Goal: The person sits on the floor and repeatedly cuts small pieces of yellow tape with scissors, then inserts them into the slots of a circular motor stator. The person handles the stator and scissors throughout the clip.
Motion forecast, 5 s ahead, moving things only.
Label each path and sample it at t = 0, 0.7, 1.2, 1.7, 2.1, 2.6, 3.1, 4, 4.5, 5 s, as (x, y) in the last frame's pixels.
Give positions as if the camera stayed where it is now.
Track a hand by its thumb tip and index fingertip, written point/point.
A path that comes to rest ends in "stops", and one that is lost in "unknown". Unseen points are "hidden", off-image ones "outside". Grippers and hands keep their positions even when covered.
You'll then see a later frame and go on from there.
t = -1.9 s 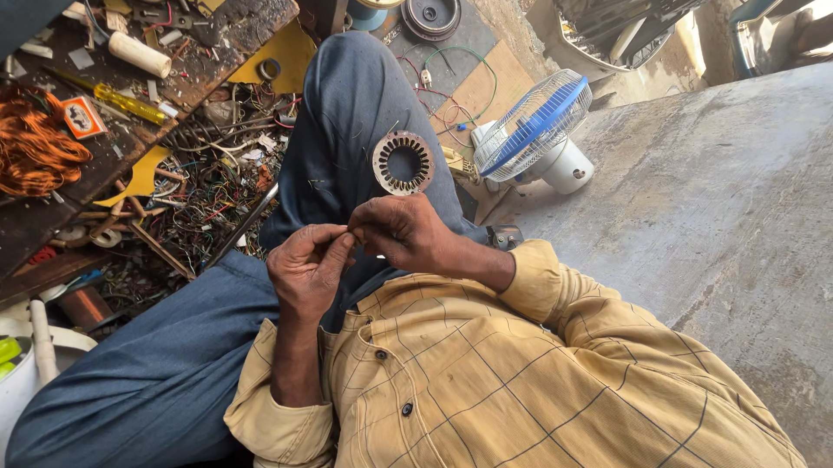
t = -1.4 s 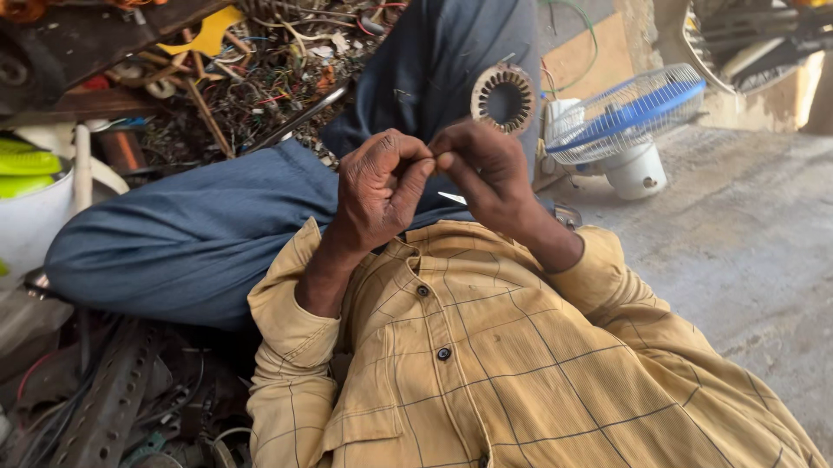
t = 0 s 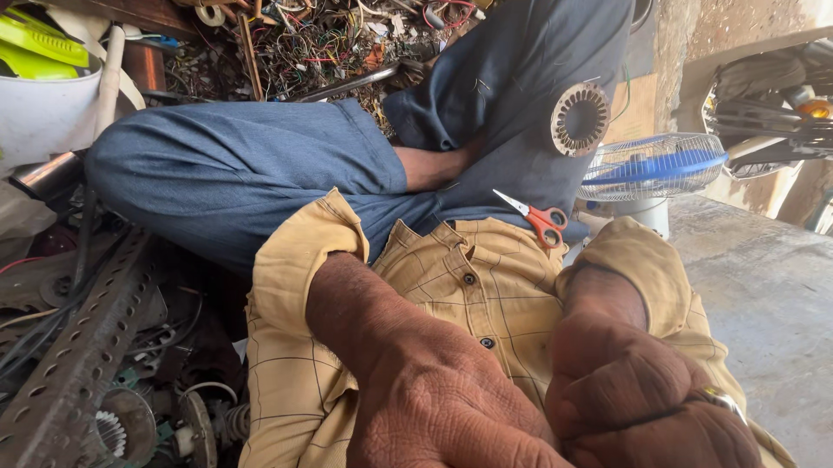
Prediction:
small yellow tape piece: hidden hidden hidden hidden (544, 105) (541, 112) (536, 110) (559, 115) hidden hidden
left hand: (596, 367)/(575, 404) (529, 397)/(514, 417) (591, 289)/(592, 285) (543, 107)/(553, 100) (536, 107)/(536, 100) (538, 119)/(541, 106) (535, 111)/(533, 102) (546, 115)/(549, 110) (591, 279)/(589, 270) (614, 368)/(599, 437)
right hand: (623, 420)/(583, 389) (605, 356)/(554, 360) (601, 311)/(566, 339) (545, 137)/(542, 129) (550, 117)/(552, 105) (548, 119)/(547, 108) (555, 119)/(548, 106) (565, 126)/(564, 115) (623, 333)/(617, 315) outside

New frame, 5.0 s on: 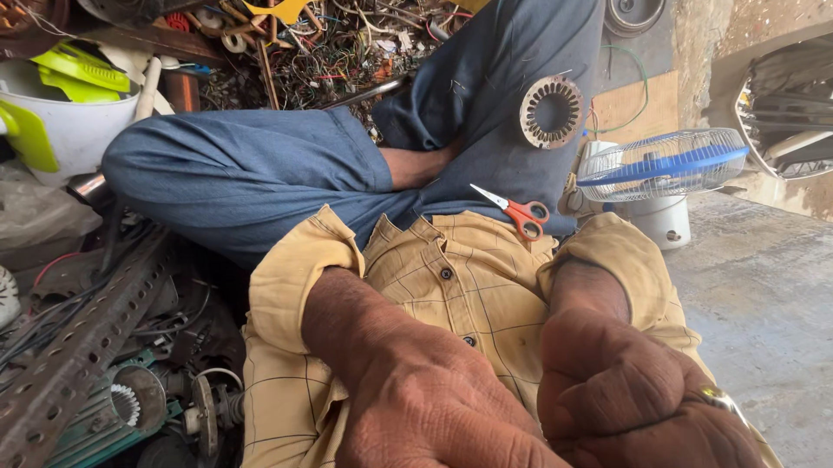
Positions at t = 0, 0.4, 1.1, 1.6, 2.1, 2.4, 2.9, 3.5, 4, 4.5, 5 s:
orange-handled scissors: (514, 211) (514, 211) (514, 211) (514, 211) (514, 211) (514, 211) (510, 200) (508, 193) (452, 161) (441, 157) (449, 154)
small yellow tape piece: hidden hidden hidden (475, 151) (472, 156) (471, 152) (467, 139) (464, 134) (447, 121) (440, 110) (444, 109)
left hand: (584, 348)/(569, 417) (604, 394)/(563, 405) (531, 250)/(534, 239) (457, 151)/(453, 141) (465, 155)/(460, 147) (461, 165)/(470, 152) (459, 133)/(459, 123) (460, 128)/(461, 118) (443, 113)/(438, 108) (436, 99)/(431, 103) (439, 99)/(431, 99)
right hand: (615, 444)/(635, 462) (629, 436)/(624, 446) (549, 324)/(534, 359) (491, 158)/(490, 151) (488, 155)/(491, 148) (487, 153)/(486, 139) (479, 160)/(485, 144) (520, 221)/(513, 192) (473, 205)/(461, 155) (455, 195)/(446, 144) (458, 190)/(450, 144)

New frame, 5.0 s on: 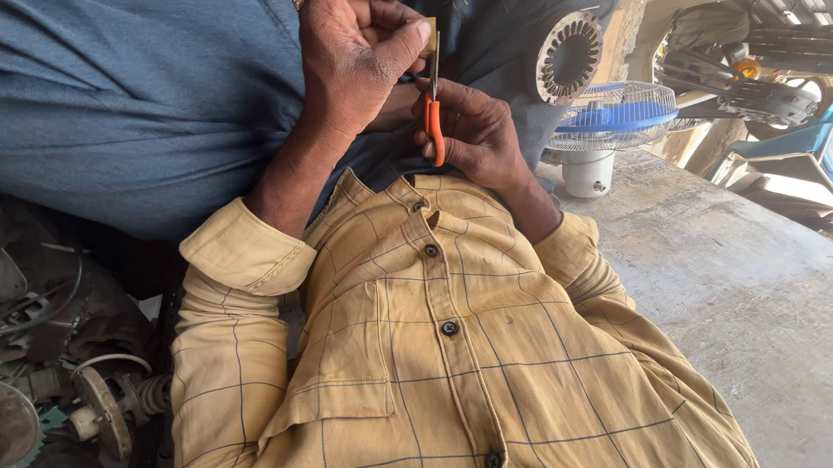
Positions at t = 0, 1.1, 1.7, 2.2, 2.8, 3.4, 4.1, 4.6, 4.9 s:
circular slotted motor stator: (570, 58) (570, 58) (570, 58) (570, 58) (570, 58) (570, 58) (558, 76) (523, 80) (524, 76)
orange-handled scissors: (433, 104) (476, 112) (504, 163) stops
small yellow tape piece: (428, 36) (421, 35) (498, 115) (497, 117) (517, 128) (503, 98) (484, 59) (506, 63) (502, 67)
left hand: (424, 21)/(412, 18) (416, 29)/outside (491, 122)/(498, 116) (485, 117)/(485, 101) (512, 134)/(518, 119) (517, 130)/(538, 104) (477, 57)/(483, 40) (496, 63)/(505, 45) (485, 65)/(503, 47)
right hand: (432, 148)/(425, 85) (467, 150)/(483, 93) (502, 126)/(497, 122) (511, 127)/(514, 120) (513, 149)/(529, 137) (522, 135)/(531, 125) (600, 87)/(559, 26) (600, 67)/(500, 69) (594, 63)/(510, 54)

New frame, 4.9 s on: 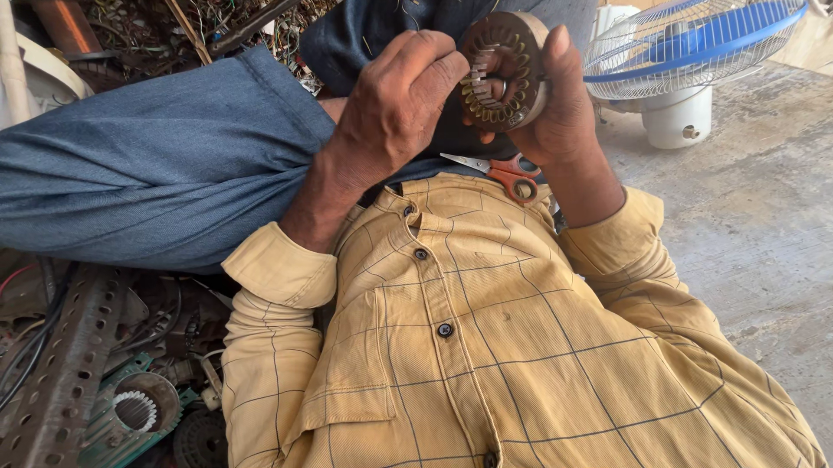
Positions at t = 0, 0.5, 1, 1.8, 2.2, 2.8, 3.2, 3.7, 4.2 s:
circular slotted motor stator: (504, 72) (495, 72) (495, 71) (494, 69) (493, 72) (491, 79) (493, 65) (472, 60) (458, 55)
left hand: (449, 79)/(458, 59) (460, 69)/(465, 57) (464, 75)/(471, 56) (456, 74)/(458, 56) (451, 68)/(447, 59) (452, 68)/(446, 62) (445, 60)/(442, 41) (465, 121)/(451, 77) (462, 129)/(456, 80)
right hand: (575, 40)/(486, 48) (549, 47)/(487, 35) (550, 46)/(486, 43) (551, 42)/(484, 42) (553, 45)/(477, 40) (547, 62)/(482, 39) (558, 44)/(485, 32) (499, 51)/(486, 9) (473, 67)/(477, 6)

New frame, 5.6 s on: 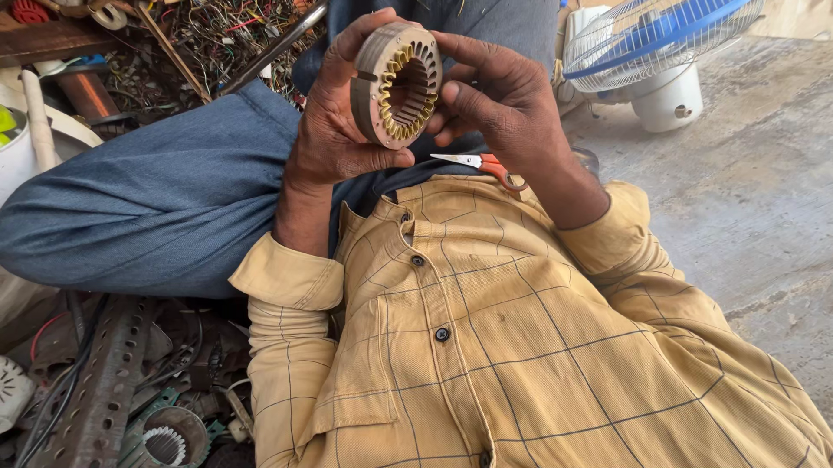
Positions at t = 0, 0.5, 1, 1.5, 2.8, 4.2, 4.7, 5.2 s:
circular slotted motor stator: (397, 86) (413, 90) (400, 96) (406, 105) (474, 81) (494, 114) (476, 74) (476, 74)
orange-handled scissors: (484, 164) (484, 164) (484, 164) (484, 164) (484, 164) (484, 164) (484, 164) (479, 192)
left hand: (415, 166)/(379, 30) (440, 162)/(395, 38) (435, 166)/(377, 37) (436, 157)/(392, 46) (430, 95)/(426, 84) unknown
right hand: (448, 88)/(434, 37) (452, 89)/(457, 54) (442, 96)/(442, 89) (446, 104)/(438, 90) (464, 70)/(452, 22) (512, 89)/(522, 41) (507, 170)/(505, 145) (511, 210)/(484, 186)

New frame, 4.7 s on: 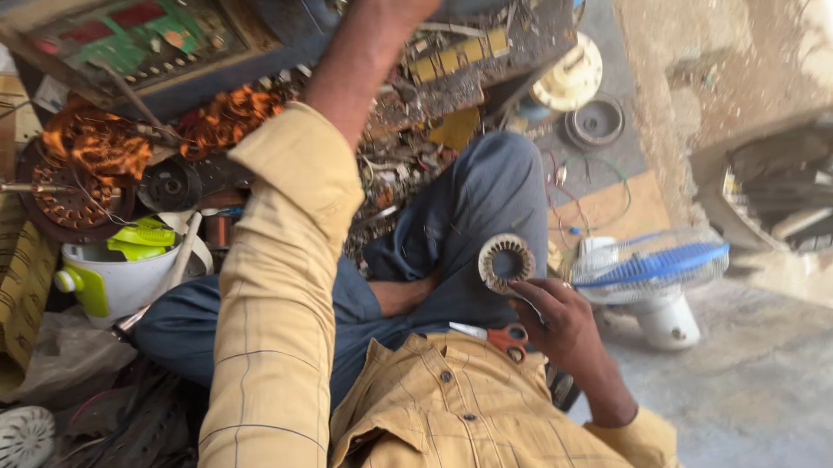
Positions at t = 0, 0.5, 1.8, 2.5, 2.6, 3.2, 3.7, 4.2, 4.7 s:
orange-handled scissors: (493, 337) (491, 323) (418, 259) (410, 258) (411, 258) (416, 257) (434, 254) (431, 266) (426, 268)
small yellow tape piece: hidden hidden (408, 222) (411, 219) (411, 219) (415, 223) (411, 232) (420, 234) (428, 233)
right hand: (514, 304)/(513, 285) (517, 340)/(496, 316) (446, 292)/(427, 246) (438, 290)/(419, 245) (438, 290)/(420, 245) (439, 284)/(426, 245) (454, 286)/(446, 244) (457, 297)/(446, 254) (448, 294)/(440, 253)

